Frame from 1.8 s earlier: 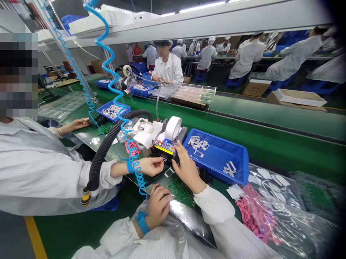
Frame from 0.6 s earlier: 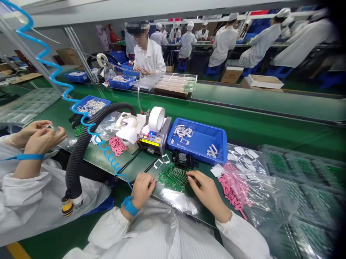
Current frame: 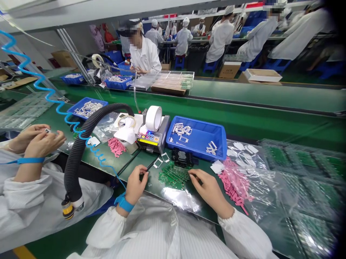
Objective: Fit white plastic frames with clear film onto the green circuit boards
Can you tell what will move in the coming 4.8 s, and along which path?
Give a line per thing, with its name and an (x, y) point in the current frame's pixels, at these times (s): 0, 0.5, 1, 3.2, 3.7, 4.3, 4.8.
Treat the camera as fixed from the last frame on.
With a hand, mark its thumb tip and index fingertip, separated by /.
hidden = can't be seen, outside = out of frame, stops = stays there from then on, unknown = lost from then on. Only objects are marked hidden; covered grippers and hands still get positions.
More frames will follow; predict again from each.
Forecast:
white plastic frame: (158, 163) (160, 175) (164, 192) (146, 201) (163, 218) (168, 214) (157, 189)
dark glass display panel: hidden hidden (192, 187) (151, 198) (179, 200) (177, 190) (163, 177)
left hand: (146, 172)/(147, 170) (149, 175)/(150, 172) (162, 182)/(168, 180) (145, 192)/(156, 194) (158, 212)/(177, 216) (165, 217)/(181, 210) (152, 181)/(165, 186)
right hand: (193, 175)/(188, 174) (156, 164)/(155, 166) (183, 181)/(182, 179) (159, 200)/(151, 190) (189, 192)/(186, 197) (184, 184)/(182, 189) (186, 194)/(188, 203)

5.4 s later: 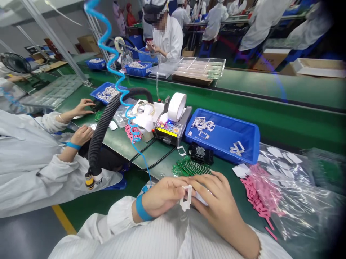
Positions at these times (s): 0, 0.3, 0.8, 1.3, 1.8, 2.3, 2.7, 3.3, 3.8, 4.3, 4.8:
white plastic frame: (186, 198) (173, 197) (182, 216) (187, 217) (186, 215) (183, 214) (182, 213) (182, 207) (176, 187) (186, 199) (182, 181)
dark glass display panel: (189, 184) (192, 192) (195, 194) (197, 195) (196, 190) (192, 193) (193, 193) (190, 190) (191, 182) (199, 194) (209, 172)
left hand: (184, 187)/(195, 194) (165, 178)/(185, 198) (176, 212)/(196, 218) (181, 225)/(201, 220) (181, 221)/(200, 220) (180, 219)/(195, 218) (178, 214)/(194, 217) (178, 200)/(192, 208) (170, 168)/(186, 185) (183, 182)/(197, 201) (175, 177)/(190, 172)
right hand: (191, 191)/(187, 183) (195, 205)/(194, 183) (204, 188)/(204, 194) (204, 186)/(205, 193) (203, 184)/(204, 192) (198, 184)/(197, 192) (199, 185)/(199, 192) (198, 185)/(195, 194) (208, 195)/(208, 197) (190, 196)/(190, 182) (213, 181)/(213, 171)

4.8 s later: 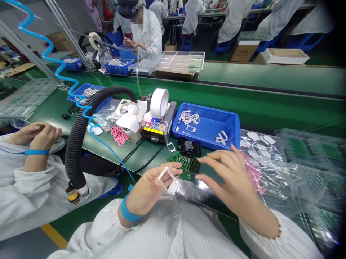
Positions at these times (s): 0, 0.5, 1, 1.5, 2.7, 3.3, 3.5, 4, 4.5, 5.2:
white plastic frame: (168, 181) (176, 170) (171, 165) (170, 164) (185, 174) (179, 179) (183, 187) (175, 197) (166, 179) (178, 198)
dark glass display panel: (195, 166) (177, 169) (172, 164) (171, 164) (185, 173) (178, 177) (183, 185) (174, 194) (166, 178) (177, 196)
white square backing plate: hidden hidden hidden hidden hidden (221, 160) (214, 173) (183, 178) (173, 166) (204, 185)
left hand: (161, 177)/(176, 169) (180, 179)/(173, 163) (173, 170)/(169, 158) (173, 169)/(167, 159) (180, 175)/(186, 165) (172, 172)/(182, 172) (178, 181)/(190, 180) (168, 192)/(183, 191) (160, 176)/(174, 172) (169, 189)/(188, 194)
right hand: (199, 175)/(198, 165) (180, 174)/(184, 166) (174, 169)/(178, 162) (169, 170)/(175, 160) (206, 197)/(205, 165) (225, 161)/(222, 158) (219, 171)/(208, 165) (183, 175)/(178, 168) (193, 179)/(192, 185) (213, 188)/(196, 173)

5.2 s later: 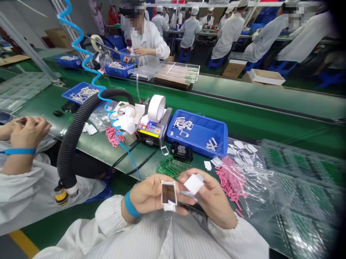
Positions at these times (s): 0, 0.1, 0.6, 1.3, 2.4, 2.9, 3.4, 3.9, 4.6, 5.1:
white plastic frame: (169, 196) (169, 196) (171, 203) (182, 195) (167, 185) (167, 187) (166, 192) (161, 194) (155, 183) (160, 184)
white square backing plate: (194, 184) (205, 183) (173, 201) (182, 193) (167, 184) (167, 187) (166, 192) (160, 194) (155, 182) (160, 184)
pink rubber connector strip: hidden hidden hidden hidden (167, 175) (168, 178) (167, 181) (165, 184) (162, 183) (167, 182)
left hand: (162, 187)/(179, 192) (162, 186)/(181, 193) (171, 185)/(185, 200) (177, 187)/(189, 187) (164, 180)/(175, 175) (163, 182)/(175, 176) (163, 186)/(175, 185) (158, 182)/(175, 185) (165, 179)/(170, 173) (160, 190)/(166, 171)
right hand: (201, 187)/(187, 173) (209, 191)/(192, 171) (178, 209)/(172, 206) (223, 172)/(219, 172) (179, 175)/(172, 179) (179, 179)/(174, 184) (164, 181)/(163, 182) (167, 196)/(155, 180) (159, 195)/(158, 175) (162, 194)/(164, 176)

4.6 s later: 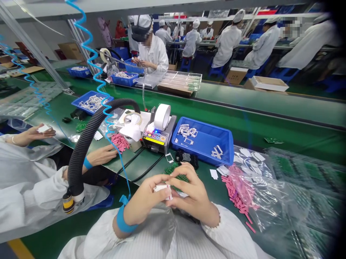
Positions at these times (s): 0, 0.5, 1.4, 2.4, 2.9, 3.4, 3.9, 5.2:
white plastic frame: (163, 192) (169, 194) (160, 186) (85, 207) (145, 179) (168, 182) (167, 179) (155, 179)
dark glass display panel: hidden hidden hidden hidden (145, 179) (168, 182) (167, 179) hidden
white square backing plate: (163, 191) (168, 194) (159, 186) hidden hidden hidden hidden (154, 179)
pink rubber connector strip: (170, 193) (175, 192) (162, 182) hidden hidden hidden hidden (159, 180)
left hand: (173, 189)/(177, 182) (168, 201)/(174, 181) (156, 197)/(165, 181) (81, 208)/(81, 196) (142, 181)/(145, 174) (165, 183)/(170, 174) (165, 180)/(168, 171) (157, 181)/(157, 173)
right hand: (168, 205)/(166, 185) (171, 204)/(171, 186) (156, 190)/(158, 181) (155, 146)/(159, 151) (157, 213)/(158, 220) (176, 180)/(176, 186) (174, 173)/(175, 180) (196, 176)/(195, 180)

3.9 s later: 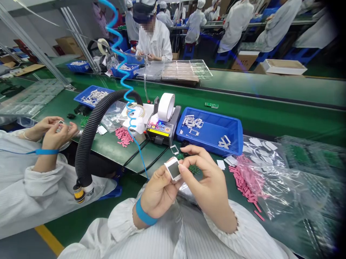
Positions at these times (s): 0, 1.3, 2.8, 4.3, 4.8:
white plastic frame: (174, 170) (164, 169) hidden hidden hidden
green circuit board: hidden hidden (180, 187) (256, 98) (273, 107)
left hand: (172, 171)/(175, 162) (163, 173)/(163, 164) (172, 182)/(183, 187) (181, 160)/(183, 158) (171, 166)/(171, 165)
right hand: (181, 163)/(182, 170) (203, 167)/(202, 170) (197, 195)/(192, 195) (241, 115)/(242, 111) (240, 118)/(242, 117)

